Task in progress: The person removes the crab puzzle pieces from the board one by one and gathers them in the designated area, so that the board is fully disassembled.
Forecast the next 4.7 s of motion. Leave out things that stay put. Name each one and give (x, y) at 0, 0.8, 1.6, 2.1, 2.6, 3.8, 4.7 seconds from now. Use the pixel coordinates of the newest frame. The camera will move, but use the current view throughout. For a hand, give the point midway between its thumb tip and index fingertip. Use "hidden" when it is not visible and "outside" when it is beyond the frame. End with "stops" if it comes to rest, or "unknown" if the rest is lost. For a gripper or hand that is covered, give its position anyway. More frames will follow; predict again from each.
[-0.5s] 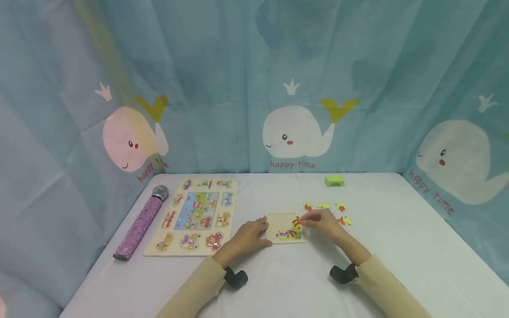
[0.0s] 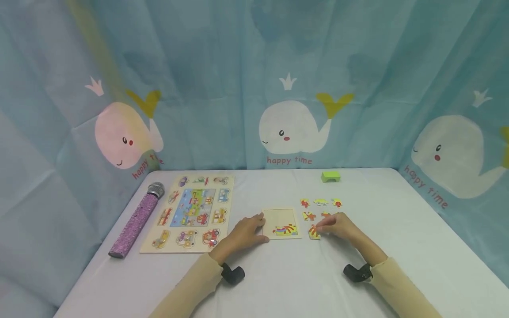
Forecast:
purple and yellow puzzle piece: (280, 231) (280, 231) (280, 231) (280, 231) (280, 230) (329, 229) (331, 234)
right hand: (312, 230) (303, 226) (280, 234) (279, 233) (280, 232) (328, 227) (332, 232)

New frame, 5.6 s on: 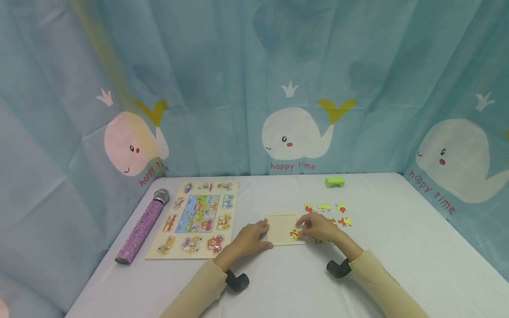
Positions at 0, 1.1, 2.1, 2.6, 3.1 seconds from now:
yellow and red corner puzzle piece: (296, 235) (296, 235) (304, 228) (341, 228) hidden
right hand: (293, 234) (294, 238) (304, 228) (340, 227) unknown

